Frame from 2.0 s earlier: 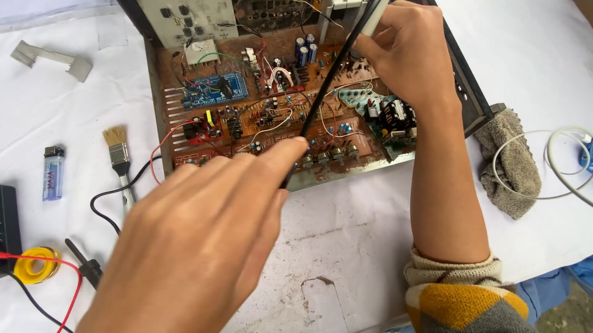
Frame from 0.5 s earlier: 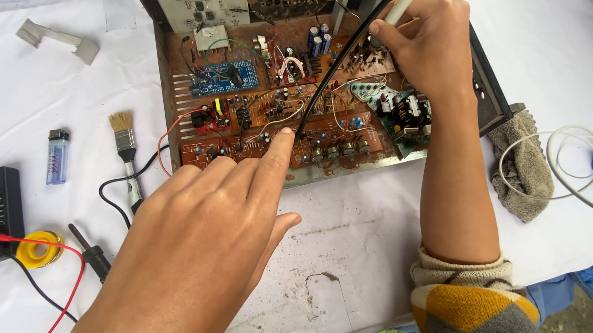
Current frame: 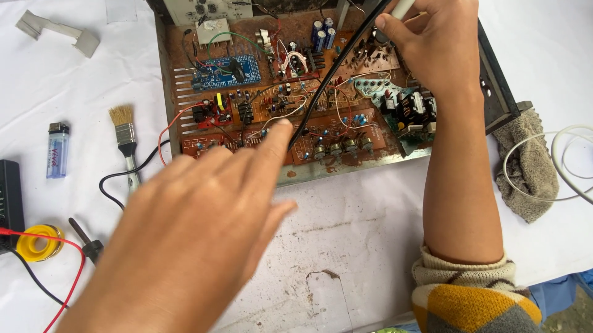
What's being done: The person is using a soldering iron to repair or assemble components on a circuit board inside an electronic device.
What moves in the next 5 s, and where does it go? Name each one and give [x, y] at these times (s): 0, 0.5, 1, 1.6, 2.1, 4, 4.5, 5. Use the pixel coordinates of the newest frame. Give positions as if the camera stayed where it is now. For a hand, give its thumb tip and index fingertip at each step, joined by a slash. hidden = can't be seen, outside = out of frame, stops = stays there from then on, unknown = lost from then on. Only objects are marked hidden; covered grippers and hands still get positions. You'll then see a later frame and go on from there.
white soldering iron with black cord: [400, 12] [406, 12] [357, 4] [372, 4] [372, 4] [368, 11] [358, 32] [339, 53]
left hand: [284, 206]/[277, 123] [180, 97]/[177, 92] [166, 95]/[153, 106] [163, 98]/[153, 111] [163, 96]/[152, 108] [164, 99]/[152, 111] [164, 99]/[151, 111] [159, 99]/[151, 113]
right hand: [381, 19]/[390, 25] [394, 21]/[392, 26] outside [353, 2]/[372, 27] [352, 2]/[372, 32] [354, 8]/outside [325, 27]/[349, 70] [320, 78]/[343, 79]

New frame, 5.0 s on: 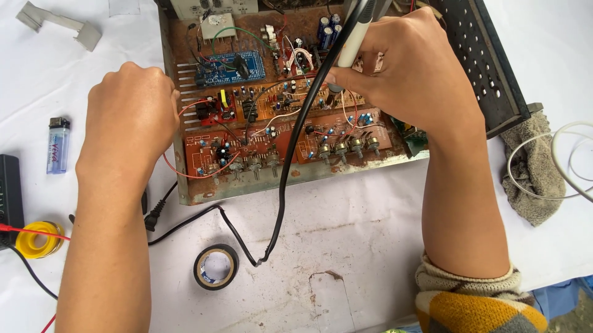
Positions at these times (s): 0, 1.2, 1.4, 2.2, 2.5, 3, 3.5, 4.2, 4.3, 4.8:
right hand: [328, 77]/[352, 78] [323, 76]/[346, 80] [321, 75]/[343, 78] [316, 79]/[340, 83] [320, 77]/[340, 74] [319, 76]/[341, 80] [322, 75]/[343, 76] [322, 76]/[338, 80] [323, 75]/[339, 80] [319, 74]/[349, 82]

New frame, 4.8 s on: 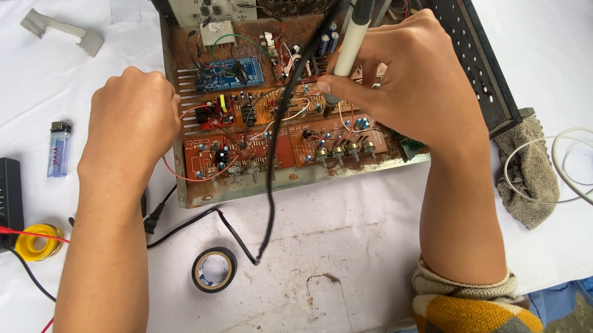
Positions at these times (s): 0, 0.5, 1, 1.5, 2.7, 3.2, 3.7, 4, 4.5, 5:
white soldering iron with black cord: [348, 54] [384, 75] [407, 71] [407, 64] stops
right hand: [315, 80]/[344, 87] [361, 107]/[387, 113] [387, 100]/[442, 107] [383, 95]/[440, 101] [390, 94]/[422, 104] [393, 93]/[449, 101] [387, 96]/[428, 101] [388, 95]/[431, 99] [388, 95]/[432, 101] [388, 94]/[412, 100]

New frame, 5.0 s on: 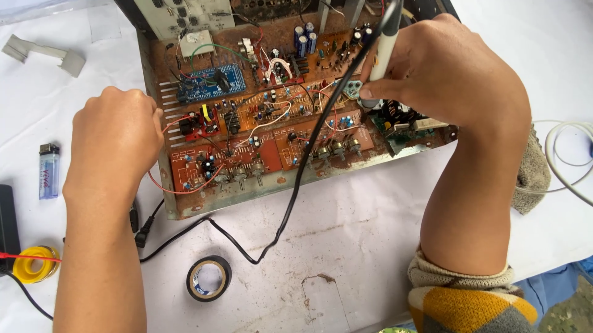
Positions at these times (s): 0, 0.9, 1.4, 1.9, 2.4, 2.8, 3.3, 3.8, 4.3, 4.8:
white soldering iron with black cord: [382, 60] [380, 61] [381, 62] [382, 62] [378, 62] [379, 62] [383, 61] [389, 46] [387, 23] [380, 26]
right hand: [364, 92]/[388, 96] [366, 92]/[413, 99] [367, 95]/[408, 100] [365, 93]/[382, 99] [361, 92]/[378, 94] [361, 95]/[391, 101] [366, 94]/[414, 99] [362, 78]/[374, 84] [380, 42]/[368, 46] [356, 55]/[380, 74]

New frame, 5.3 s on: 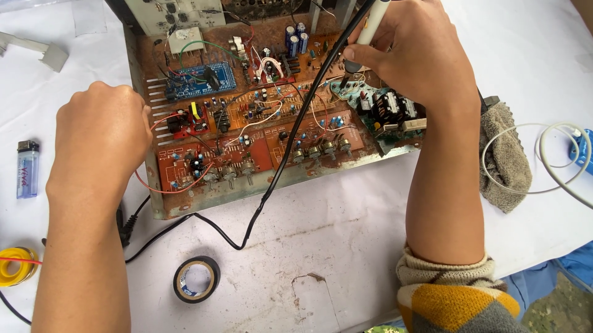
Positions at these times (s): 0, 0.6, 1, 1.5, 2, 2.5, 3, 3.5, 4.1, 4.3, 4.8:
right hand: [347, 53]/[359, 59] [348, 54]/[373, 74] [350, 56]/[371, 71] [349, 55]/[369, 67] [358, 61]/[380, 82] [362, 62]/[394, 76] [353, 63]/[386, 82] [353, 64]/[382, 81] [358, 60]/[382, 81] [362, 63]/[387, 81] [356, 60]/[382, 79]

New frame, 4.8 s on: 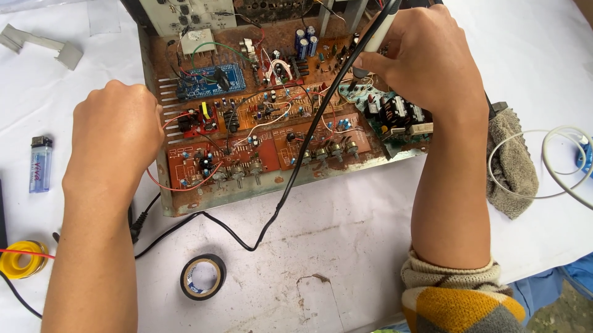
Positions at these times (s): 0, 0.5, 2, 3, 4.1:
white soldering iron with black cord: [379, 35] [376, 36] [374, 31] [378, 30] [373, 8]
right hand: [366, 64]/[392, 83] [366, 63]/[392, 74] [356, 61]/[367, 60] [360, 58]/[370, 59] [349, 17]/outside

